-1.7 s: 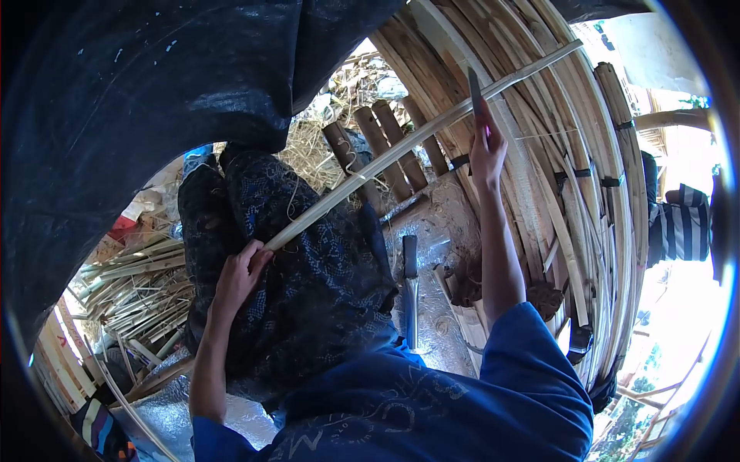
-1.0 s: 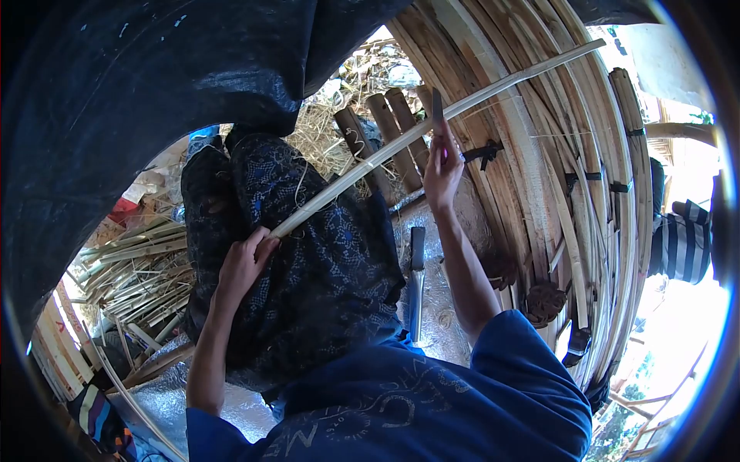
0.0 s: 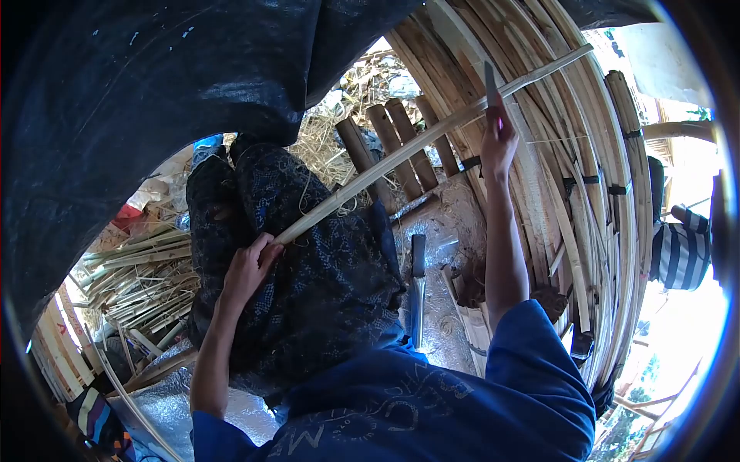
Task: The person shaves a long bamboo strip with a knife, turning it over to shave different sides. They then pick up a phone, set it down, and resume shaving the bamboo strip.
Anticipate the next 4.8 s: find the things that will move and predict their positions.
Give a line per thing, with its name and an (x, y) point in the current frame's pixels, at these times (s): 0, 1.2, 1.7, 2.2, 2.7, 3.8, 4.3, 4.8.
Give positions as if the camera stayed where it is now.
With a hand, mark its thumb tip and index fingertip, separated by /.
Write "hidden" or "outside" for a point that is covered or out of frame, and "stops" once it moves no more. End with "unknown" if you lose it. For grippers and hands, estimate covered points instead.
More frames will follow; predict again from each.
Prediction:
long bamboo strip: (439, 128) (425, 142) (423, 137) (470, 172) (454, 172) (468, 176) (458, 179) (456, 180)
pink-handled knife: (493, 99) (354, 198) (449, 139) (479, 171) (456, 176) (420, 215) (418, 212) (354, 235)
left hand: (280, 246)/(274, 242) (280, 244)/(272, 243) (290, 248)/(289, 250) (324, 239)/(318, 235) (303, 243)/(305, 220) (309, 245)/(309, 227) (307, 246)/(304, 228) (307, 246)/(302, 230)
right hand: (493, 113)/(496, 94) (367, 219)/(365, 194) (454, 160)/(456, 138) (480, 184)/(477, 185) (457, 191)/(447, 192) (420, 226)/(411, 250) (417, 224)/(406, 244) (359, 254)/(363, 255)

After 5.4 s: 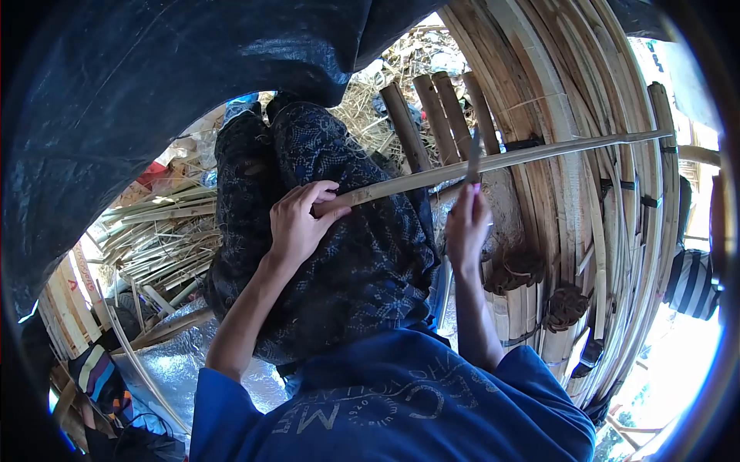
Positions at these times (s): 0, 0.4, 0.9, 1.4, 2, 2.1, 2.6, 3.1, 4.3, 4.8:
long bamboo strip: (497, 161) (502, 159) (511, 154) (507, 154) (502, 156) (502, 156) (508, 154) (518, 158) (519, 146) (520, 148)
pink-handled knife: (473, 171) (459, 181) (542, 154) (531, 150) (547, 147) (548, 147) (521, 169) (580, 154) (534, 142) (539, 170)
left hand: (345, 210)/(333, 187) (345, 210)/(336, 191) (344, 207)/(338, 195) (344, 208)/(336, 201) (344, 207)/(335, 203) (345, 208)/(335, 205) (343, 207)/(337, 209) (342, 208)/(333, 208) (368, 178)/(368, 160) (361, 174)/(354, 173)
right hand: (469, 186)/(452, 202) (453, 186)/(443, 210) (538, 161)/(524, 177) (516, 164)/(504, 182) (543, 155)/(526, 172) (541, 156)/(524, 175) (517, 175)/(503, 194) (577, 159)/(563, 172) (531, 150)/(517, 169) (531, 189)/(531, 184)

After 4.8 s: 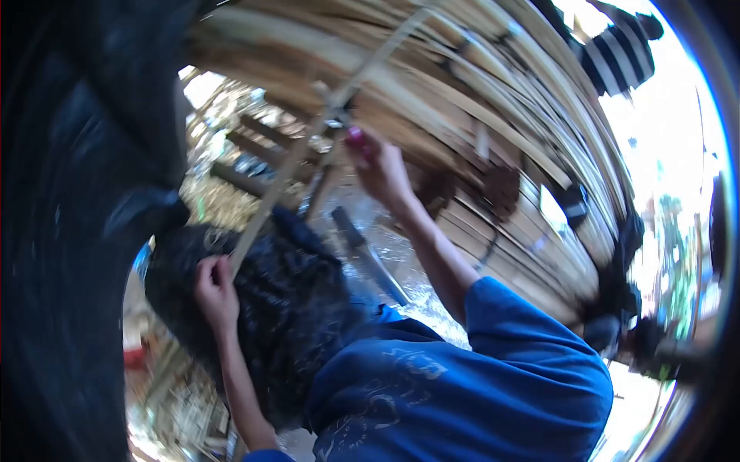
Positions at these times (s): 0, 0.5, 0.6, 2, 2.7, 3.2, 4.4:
long bamboo strip: (320, 120) (340, 73) (345, 66) (340, 69) (311, 132) (296, 146) (268, 179)
pink-handled knife: (345, 122) (551, 193) (541, 196) (567, 184) (562, 180) (364, 175) (230, 275)
smartphone: (553, 210) (553, 210) (553, 210) (555, 212) (551, 209) (536, 241) hidden
left hand: (223, 259)/(221, 260) (222, 260)/(220, 263) (223, 260)/(220, 264) (219, 265)/(217, 268) (231, 271)/(226, 267) (230, 286)/(222, 278) (215, 304)/(214, 300)
right hand: (351, 145)/(350, 139) (549, 203)/(546, 203) (543, 206)/(541, 210) (548, 222)/(559, 196) (546, 223)/(553, 191) (377, 196)/(376, 197) (252, 265)/(232, 245)

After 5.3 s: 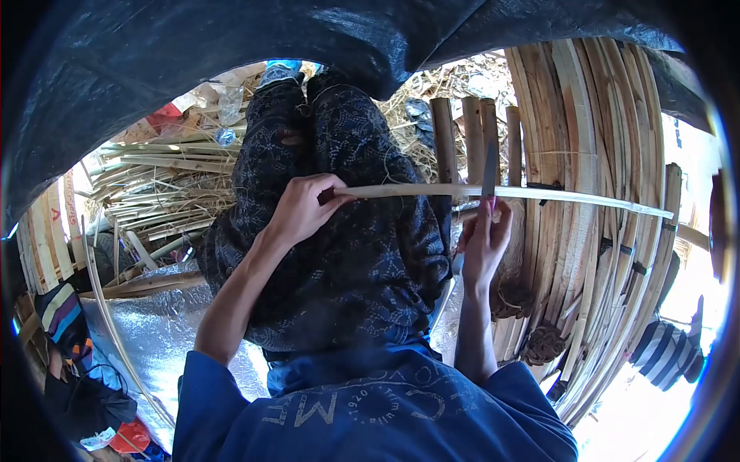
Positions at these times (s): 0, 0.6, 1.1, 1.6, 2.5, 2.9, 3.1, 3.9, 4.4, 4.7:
long bamboo strip: (506, 192) (514, 194) (511, 193) (515, 193) (510, 189) (483, 160) (488, 163) (452, 185) (459, 166) (452, 188)
pink-handled knife: (488, 189) (420, 202) (460, 196) (480, 181) (520, 179) (512, 154) (525, 160) (469, 169) (474, 153) (459, 174)
left hand: (349, 197)/(346, 190) (352, 203)/(343, 199) (351, 201)/(346, 196) (355, 194)/(347, 192) (348, 193)/(342, 190) (370, 297)/(384, 269) (260, 189)/(256, 164) (228, 156)/(243, 151) (172, 195)/(204, 182) (209, 192)/(218, 174)
right hand: (484, 202)/(482, 195) (435, 218)/(426, 233) (445, 211)/(436, 216) (482, 192)/(465, 209) (504, 177)/(498, 187) (487, 148)/(482, 160) (499, 153)/(499, 174) (446, 172)/(440, 184) (450, 158)/(443, 162) (435, 178)/(434, 189)

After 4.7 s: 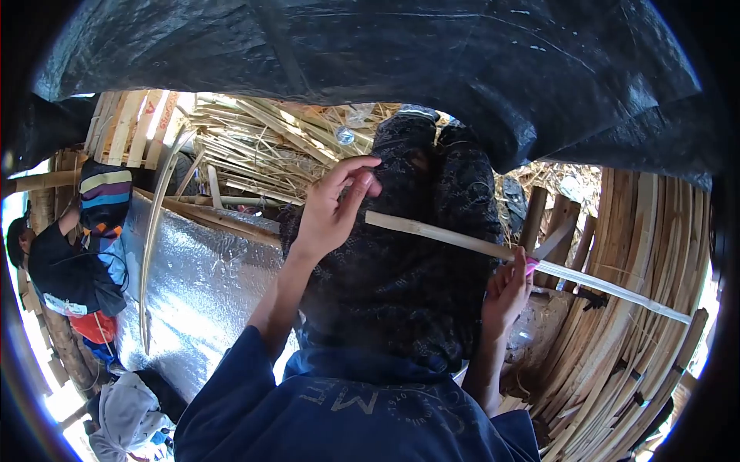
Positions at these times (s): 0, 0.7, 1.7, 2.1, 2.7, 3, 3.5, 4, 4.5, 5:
long bamboo strip: (532, 262) (534, 267) (602, 313) (589, 296) (575, 246) (546, 207) (552, 197) (565, 185) (545, 200) (539, 204)
pink-handled knife: (541, 253) (555, 258) (668, 286) (645, 271) (637, 210) (626, 203) (613, 186) (618, 193) (582, 269) (576, 218)
left hand: (364, 175)/(373, 165) (437, 265)/(444, 240) (310, 331)/(301, 313) (329, 316)/(321, 297) (271, 300)/(259, 289) (401, 289)/(429, 240) (440, 127)/(430, 89) (485, 206)/(516, 193) (476, 228)/(475, 203) (475, 232)/(453, 229)
right hand: (523, 250)/(519, 258) (534, 256)/(528, 256) (629, 278)/(617, 284) (611, 267)/(604, 259) (615, 206)/(610, 216) (605, 199)/(602, 205) (592, 189)/(587, 193) (605, 201)/(594, 201) (573, 274)/(557, 272) (567, 237)/(553, 251)

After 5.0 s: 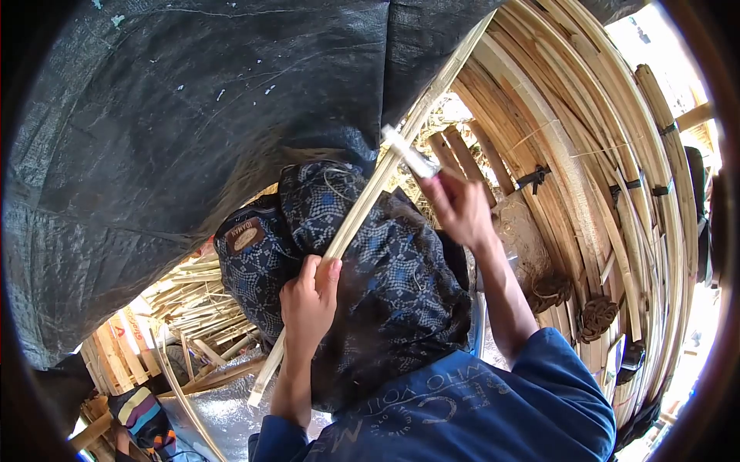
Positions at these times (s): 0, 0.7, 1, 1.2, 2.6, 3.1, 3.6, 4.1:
long bamboo strip: (372, 191) (378, 193) (377, 195) (376, 197) (385, 187) stops
pink-handled knife: (417, 163) (377, 212) (379, 208) (379, 209) (368, 206) (375, 199) (456, 105) (387, 182)
right hand: (420, 187)/(430, 202) (379, 222)/(405, 232) (381, 222)/(406, 234) (380, 222)/(406, 233) (375, 220)/(401, 227) (380, 213)/(405, 220) (461, 118)/(474, 154) (393, 194)/(415, 213)

